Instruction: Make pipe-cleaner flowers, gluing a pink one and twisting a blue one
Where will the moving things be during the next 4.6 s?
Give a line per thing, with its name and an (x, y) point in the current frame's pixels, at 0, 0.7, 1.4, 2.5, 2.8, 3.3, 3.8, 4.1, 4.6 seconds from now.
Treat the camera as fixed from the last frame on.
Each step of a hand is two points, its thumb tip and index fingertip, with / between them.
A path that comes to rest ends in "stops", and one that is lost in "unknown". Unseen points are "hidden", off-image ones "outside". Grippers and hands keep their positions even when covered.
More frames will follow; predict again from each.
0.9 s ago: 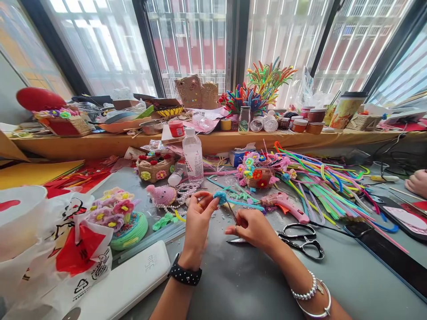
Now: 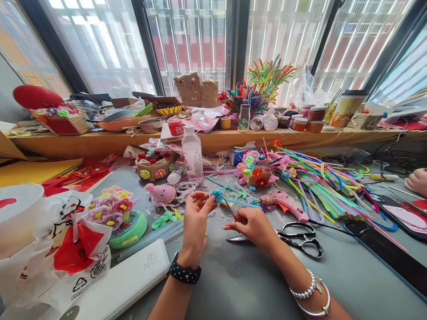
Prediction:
blue pipe-cleaner flower: (218, 196) (206, 195) (216, 195) (233, 205) stops
left hand: (214, 196)/(205, 195) (205, 195)/(202, 192) (218, 199)/(213, 193) (232, 211)/(232, 208) (231, 207)/(229, 204) (231, 207)/(230, 204) (233, 208)/(230, 207) (233, 208)/(231, 206) (233, 208)/(235, 204)
right hand: (223, 225)/(241, 228) (231, 227)/(238, 219) (238, 222)/(238, 211) (236, 210)/(233, 211) (238, 209)/(233, 206) (236, 209)/(232, 209) (237, 209)/(234, 211) (237, 210)/(235, 215) (238, 208)/(233, 209)

